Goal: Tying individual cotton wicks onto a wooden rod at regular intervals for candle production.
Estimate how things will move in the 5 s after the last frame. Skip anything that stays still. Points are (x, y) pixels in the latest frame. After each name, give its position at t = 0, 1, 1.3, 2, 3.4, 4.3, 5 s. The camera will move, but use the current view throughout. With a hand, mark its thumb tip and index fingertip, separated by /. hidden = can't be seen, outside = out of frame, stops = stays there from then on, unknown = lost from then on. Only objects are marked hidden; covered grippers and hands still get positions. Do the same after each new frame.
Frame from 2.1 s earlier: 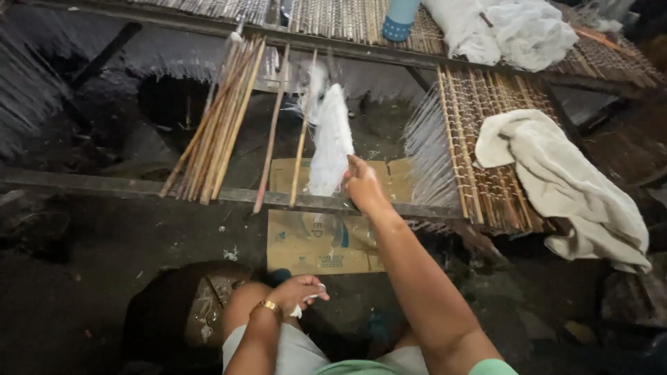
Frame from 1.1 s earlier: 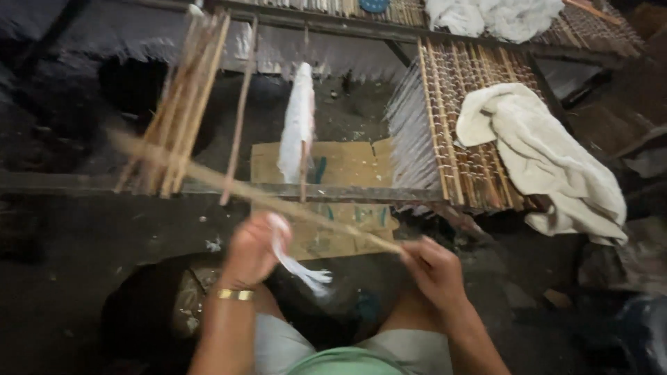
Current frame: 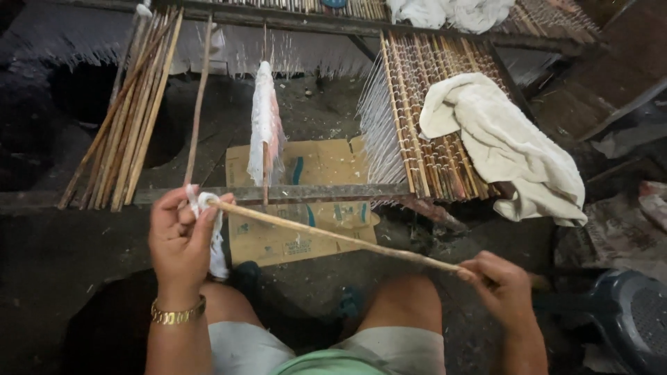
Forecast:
wooden rod with pointed tip: (349, 241) (337, 241) (295, 218) (330, 228) (322, 213) (324, 196) (310, 203)
small bunch of white cotton wicks: (212, 224) (241, 227) (337, 253) (363, 253) (347, 232) (348, 234) (341, 239)
left hand: (213, 210)/(195, 193) (241, 207)/(247, 206) (290, 216)/(288, 207) (338, 229)/(340, 225) (357, 236)/(360, 231) (349, 221)/(352, 216) (357, 231)/(354, 228)
right hand: (461, 272)/(459, 274) (433, 272)/(430, 275) (396, 260)/(391, 253) (382, 242)/(369, 228) (374, 224)/(373, 217) (367, 219)/(378, 218) (367, 223)/(373, 219)

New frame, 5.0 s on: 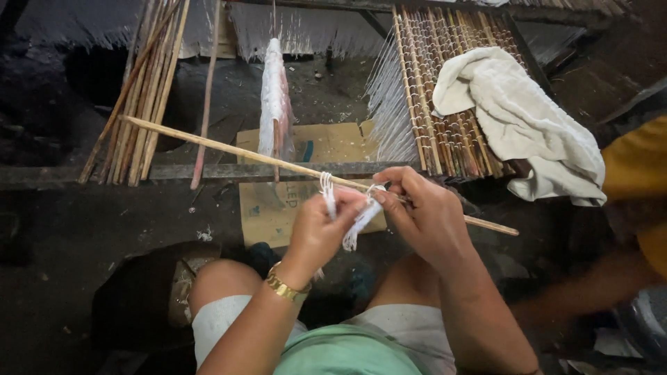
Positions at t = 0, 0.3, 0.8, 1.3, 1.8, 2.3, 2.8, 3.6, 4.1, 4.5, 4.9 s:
wooden rod with pointed tip: (321, 175) (320, 171) (344, 169) (349, 179) (329, 169) (370, 176) (386, 170) (380, 179) (334, 169) (298, 171) (244, 146)
small bunch of white cotton wicks: (352, 211) (355, 201) (361, 203) (351, 211) (358, 216) (333, 201) (331, 200) (310, 201) (263, 191) (245, 180) (187, 171)
left hand: (368, 204)/(366, 201) (381, 217)/(369, 200) (327, 186)/(330, 183) (293, 176)/(309, 181) (311, 172)/(328, 191) (229, 162)/(243, 152) (237, 163)/(247, 159) (325, 169)/(328, 159) (311, 173)/(318, 145) (346, 178)/(357, 172) (360, 187)/(356, 178)
right hand: (378, 194)/(385, 191) (377, 193)/(380, 179) (391, 188)/(399, 188) (399, 197)/(399, 193) (388, 191)/(403, 205) (408, 195)/(406, 188) (414, 180)/(417, 173) (418, 192)/(419, 188) (403, 185)/(391, 179) (367, 187)/(369, 181) (389, 176)/(381, 165)

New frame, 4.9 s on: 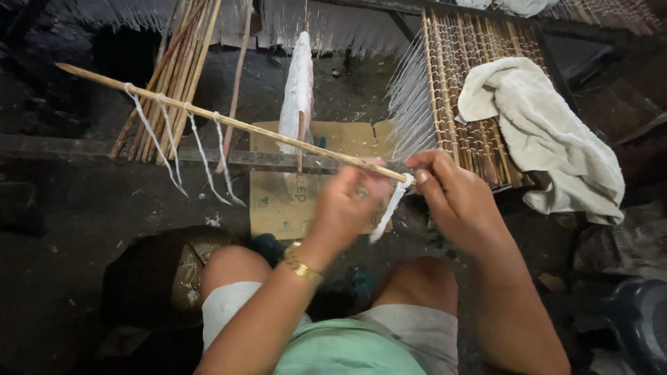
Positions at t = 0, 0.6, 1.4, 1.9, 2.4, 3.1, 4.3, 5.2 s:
wooden rod with pointed tip: (279, 136) (284, 132) (284, 116) (286, 135) (277, 118) (291, 122) (282, 137) (254, 110)
small bunch of white cotton wicks: (224, 156) (372, 200) (383, 196) (366, 199) (377, 200) (378, 200) (368, 193) (362, 201)
left hand: (390, 186)/(385, 177) (350, 167)/(357, 173) (390, 190)/(392, 186) (319, 160)/(337, 161) (375, 178)/(380, 180) (375, 194)/(369, 172) (353, 172)/(354, 154) (337, 152)/(350, 171)
right hand: (420, 177)/(412, 166) (407, 187)/(416, 177) (416, 175)/(410, 172) (404, 190)/(411, 187) (418, 179)/(417, 180) (427, 186)/(416, 179) (416, 182)/(416, 177) (419, 177)/(419, 180)

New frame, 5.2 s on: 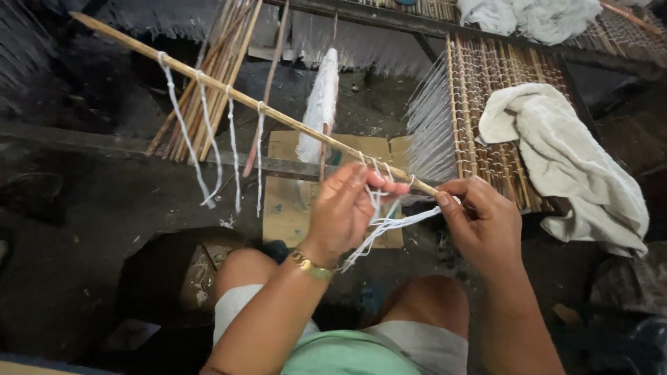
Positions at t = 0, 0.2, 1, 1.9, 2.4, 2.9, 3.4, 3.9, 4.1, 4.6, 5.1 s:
wooden rod with pointed tip: (287, 121) (282, 123) (360, 117) (354, 145) (351, 144) (340, 134) (303, 175) (282, 149) (271, 138) (281, 124) (279, 123)
small bunch of white cotton wicks: (384, 214) (377, 206) (330, 175) (308, 156) (305, 168) (302, 171) (257, 193) (230, 170) (229, 156) (245, 156) (247, 152)
left hand: (363, 166)/(375, 185) (327, 158)/(335, 182) (287, 200)/(300, 219) (349, 174)/(364, 145) (362, 183)/(372, 166) (359, 282)/(349, 277) (372, 199)/(386, 199) (414, 231)/(425, 225) (413, 226)/(418, 228) (422, 233)/(424, 227) (415, 234)/(417, 225)
right hand: (440, 195)/(440, 197) (423, 193)/(425, 196) (482, 164)/(489, 163) (466, 190)/(476, 193) (463, 189)/(471, 193) (463, 191)/(471, 189) (437, 230)/(435, 221) (447, 223)/(440, 216) (435, 227)/(437, 216) (454, 212)/(439, 206) (444, 220)/(438, 206)

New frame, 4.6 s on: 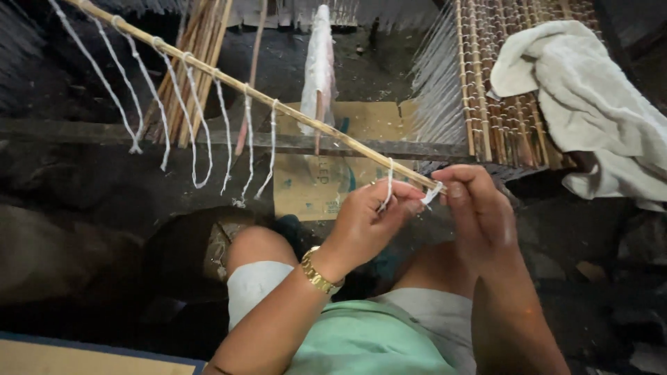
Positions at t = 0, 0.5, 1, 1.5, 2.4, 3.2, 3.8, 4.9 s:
wooden rod with pointed tip: (261, 97) (257, 97) (249, 101) (245, 99) (258, 94) (274, 98) (274, 116) (242, 113)
small bunch of white cotton wicks: (224, 135) (226, 131) (223, 134) (225, 132) (233, 140) (232, 137) (245, 155) (217, 160)
left hand: (421, 205)/(423, 198) (414, 207)/(416, 197) (402, 193)/(413, 190) (373, 172)/(382, 178) (414, 197)/(415, 191) (340, 173)/(359, 163) (356, 176)/(355, 167) (368, 184)/(353, 178)
right hand: (456, 180)/(440, 174) (445, 190)/(439, 174) (449, 183)/(436, 174) (438, 185)/(441, 171) (440, 184)/(440, 171) (426, 158)/(443, 145) (443, 165)/(448, 155) (430, 169)/(436, 163)

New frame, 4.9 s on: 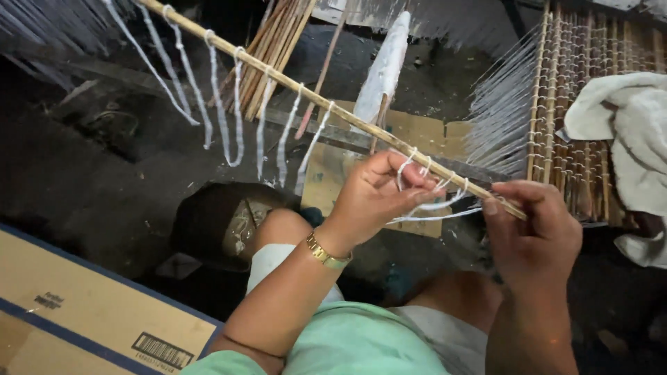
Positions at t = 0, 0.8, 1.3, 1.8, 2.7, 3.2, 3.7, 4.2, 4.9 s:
wooden rod with pointed tip: (318, 101) (332, 97) (372, 127) (396, 81) (233, 119) (156, 114) (151, 116) (156, 115) (158, 112)
small bunch of white cotton wicks: (287, 141) (317, 139) (345, 155) (347, 135) (210, 147) (142, 149) stops
single white cotton wick: hidden hidden hidden hidden hidden hidden (385, 120) (384, 117) (373, 148)
left hand: (431, 196)/(417, 187) (366, 147)/(382, 154) (357, 196)/(358, 207) (429, 250)/(438, 250) (358, 148)/(376, 143) (281, 124)/(303, 117) (273, 123)/(296, 117) (281, 123)/(303, 116) (284, 119)/(307, 112)
right hand: (492, 196)/(500, 191) (500, 193)/(506, 195) (526, 184)/(534, 187) (564, 185)/(568, 183) (456, 146)/(449, 143) (384, 112)/(387, 117) (387, 125)/(391, 123) (387, 132)/(388, 123) (384, 135)/(386, 133)

